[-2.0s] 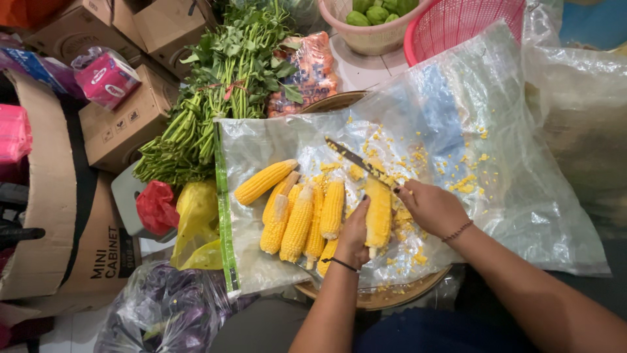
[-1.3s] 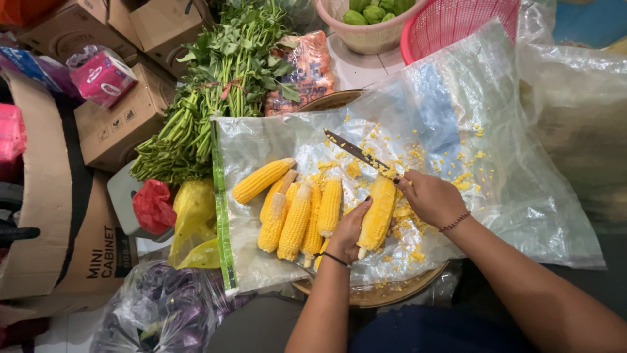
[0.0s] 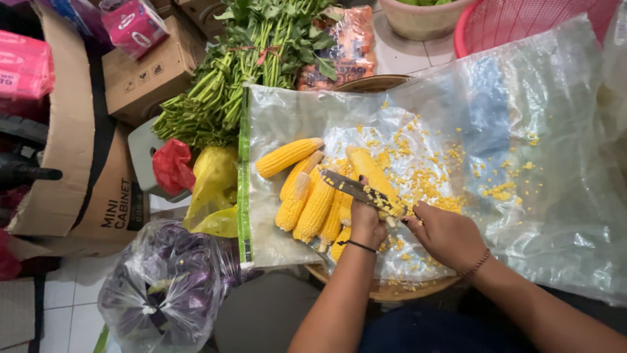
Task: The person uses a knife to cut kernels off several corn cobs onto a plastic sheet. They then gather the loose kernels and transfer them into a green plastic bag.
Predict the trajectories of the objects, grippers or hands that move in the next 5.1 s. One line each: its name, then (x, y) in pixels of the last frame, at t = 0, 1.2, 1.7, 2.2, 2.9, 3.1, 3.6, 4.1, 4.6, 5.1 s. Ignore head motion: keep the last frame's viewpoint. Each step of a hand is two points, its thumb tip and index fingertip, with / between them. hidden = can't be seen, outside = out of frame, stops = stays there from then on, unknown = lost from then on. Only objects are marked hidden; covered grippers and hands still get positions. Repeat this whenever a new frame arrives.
dark-bladed kitchen knife: (370, 196) (386, 175) (404, 154) (371, 201) (372, 190) (373, 189) (383, 178) (394, 169) (403, 158) (402, 157)
partly shaved yellow corn cob: (372, 178) (393, 189) (409, 198) (366, 172) (380, 181) (377, 179) (390, 185) (400, 188) (405, 192) (384, 181)
left hand: (364, 180)/(375, 177) (381, 184)/(395, 182) (397, 189)/(415, 191) (352, 176)/(367, 171) (367, 182)/(380, 181) (364, 180)/(379, 178) (376, 183)/(389, 178) (384, 185)/(399, 182) (392, 187)/(407, 181) (373, 178)/(390, 179)
right hand: (407, 221)/(423, 221) (421, 200)/(434, 204) (435, 182)/(445, 189) (413, 223)/(426, 225) (408, 215)/(420, 214) (414, 215)/(427, 216) (420, 205)/(433, 207) (426, 198)/(438, 199) (433, 185)/(444, 191) (440, 191)/(446, 198)

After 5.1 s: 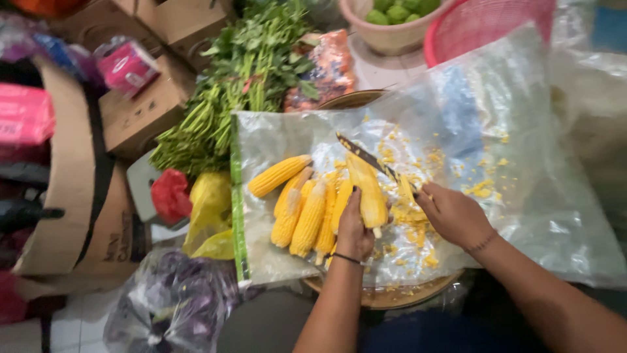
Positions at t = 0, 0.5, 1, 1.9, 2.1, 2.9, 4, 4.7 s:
dark-bladed kitchen knife: (380, 167) (352, 220) (350, 217) (359, 208) (359, 206) (364, 188) (378, 168) (384, 161)
partly shaved yellow corn cob: (367, 191) (333, 192) (342, 197) (352, 191) (355, 191) (377, 198) (391, 203) (393, 206)
left hand: (356, 190)/(373, 189) (318, 189)/(334, 184) (332, 194)/(346, 187) (344, 193)/(348, 185) (346, 192)/(349, 184) (367, 196)/(375, 187) (377, 199)/(383, 185) (382, 199)/(388, 181)
right hand: (418, 196)/(426, 201) (398, 242)/(409, 238) (387, 236)/(402, 230) (397, 229)/(408, 228) (395, 226)/(406, 225) (399, 210)/(407, 212) (408, 193)/(418, 197) (414, 184)/(423, 190)

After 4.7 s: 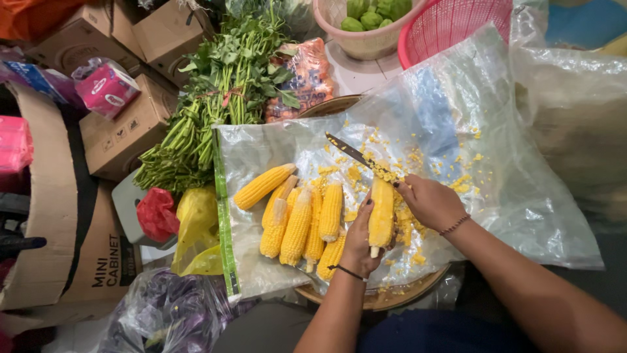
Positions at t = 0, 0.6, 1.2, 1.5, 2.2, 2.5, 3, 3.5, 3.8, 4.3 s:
dark-bladed kitchen knife: (370, 165) (359, 188) (341, 220) (343, 207) (354, 200) (358, 185) (363, 172) (374, 160) (345, 215) (341, 205)
partly shaved yellow corn cob: (381, 209) (352, 199) (329, 195) (348, 198) (353, 197) (375, 203) (379, 206) (375, 205) (334, 191) (345, 193)
left hand: (369, 202)/(375, 185) (343, 197)/(350, 192) (322, 197)/(322, 188) (342, 199)/(348, 193) (344, 197)/(353, 194) (365, 205)/(369, 191) (367, 204)/(370, 189) (368, 207)/(368, 190) (322, 193)/(331, 184) (339, 197)/(343, 187)
right hand: (400, 186)/(409, 192) (398, 210)/(407, 214) (381, 240)/(395, 235) (381, 227)/(392, 225) (390, 219)/(402, 220) (392, 204)/(403, 208) (395, 195)/(405, 197) (414, 187)/(410, 183) (401, 232)/(394, 224) (398, 224)/(392, 217)

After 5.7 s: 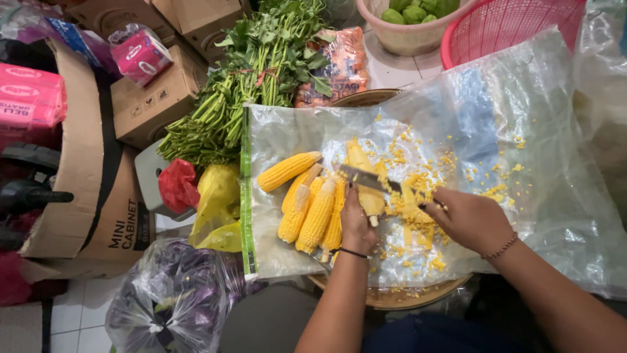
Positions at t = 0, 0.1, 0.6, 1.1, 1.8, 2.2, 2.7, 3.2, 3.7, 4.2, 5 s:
dark-bladed kitchen knife: (383, 184) (374, 200) (372, 191) (381, 178) (386, 170) (392, 171) (361, 215) (359, 213) (365, 209) (371, 204) (365, 205)
partly shaved yellow corn cob: (365, 178) (364, 177) (383, 188) (395, 188) (401, 193) (395, 190) (346, 176) (350, 183) (359, 182) (362, 179) (372, 186)
left hand: (352, 186)/(362, 175) (350, 187)/(362, 179) (372, 192)/(377, 179) (383, 194)/(387, 180) (391, 198)/(392, 180) (384, 193)/(390, 177) (338, 182)/(338, 171) (342, 187)/(335, 177) (354, 189)/(355, 179) (350, 186)/(365, 184) (363, 193)/(376, 193)
right hand: (425, 207)/(440, 209) (419, 218)/(433, 218) (407, 210)/(423, 211) (414, 202)/(430, 204) (421, 193)/(436, 196) (426, 192)/(440, 195) (407, 237)/(421, 237) (399, 235)/(419, 231) (403, 231)/(421, 227) (416, 225)/(428, 229) (404, 225)/(420, 221)

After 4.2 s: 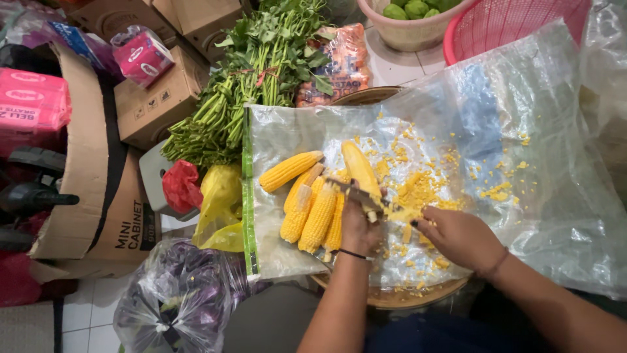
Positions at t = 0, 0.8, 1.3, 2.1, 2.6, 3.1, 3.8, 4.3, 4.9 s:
dark-bladed kitchen knife: (371, 201) (365, 203) (370, 189) (379, 181) (399, 154) (404, 147) (367, 208) (371, 193) (379, 188)
partly shaved yellow corn cob: (362, 176) (372, 182) (388, 190) (388, 188) (406, 193) (415, 202) (356, 178) (382, 184) (382, 186)
left hand: (350, 183)/(365, 180) (364, 190)/(376, 189) (377, 197)/(389, 194) (377, 191)/(389, 188) (391, 195)/(405, 190) (400, 201)/(411, 189) (349, 188)/(356, 179) (372, 191)/(382, 184) (373, 190)/(384, 188)
right hand: (416, 222)/(429, 225) (404, 222)/(420, 218) (408, 212)/(423, 212) (418, 205)/(431, 207) (432, 183)/(444, 189) (434, 174)/(447, 180) (410, 230)/(429, 230) (411, 214)/(428, 215) (417, 212)/(433, 212)

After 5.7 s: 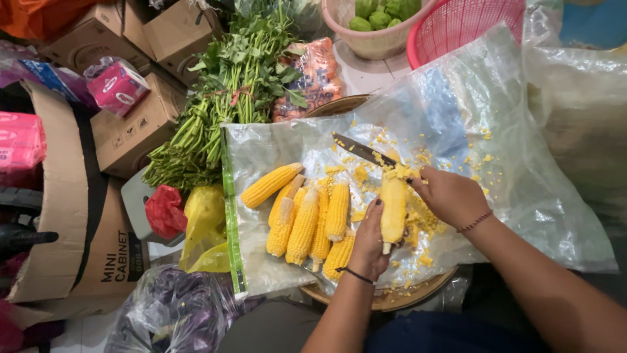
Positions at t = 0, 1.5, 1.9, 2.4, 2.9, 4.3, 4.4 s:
dark-bladed kitchen knife: (378, 159) (352, 215) (360, 187) (357, 203) (356, 194) (341, 219) (345, 219)
partly shaved yellow corn cob: (393, 204) (350, 184) (381, 191) (360, 182) (351, 183) (357, 194) (355, 195)
left hand: (378, 204)/(388, 194) (341, 198)/(340, 181) (374, 207)/(375, 190) (348, 197)/(354, 182) (346, 191)/(355, 187) (343, 195)/(361, 194) (341, 196)/(360, 195)
right hand: (411, 183)/(426, 188) (394, 230)/(410, 227) (396, 202)/(413, 200) (398, 219)/(415, 219) (405, 216)/(417, 220) (388, 236)/(401, 227) (391, 237)/(403, 229)

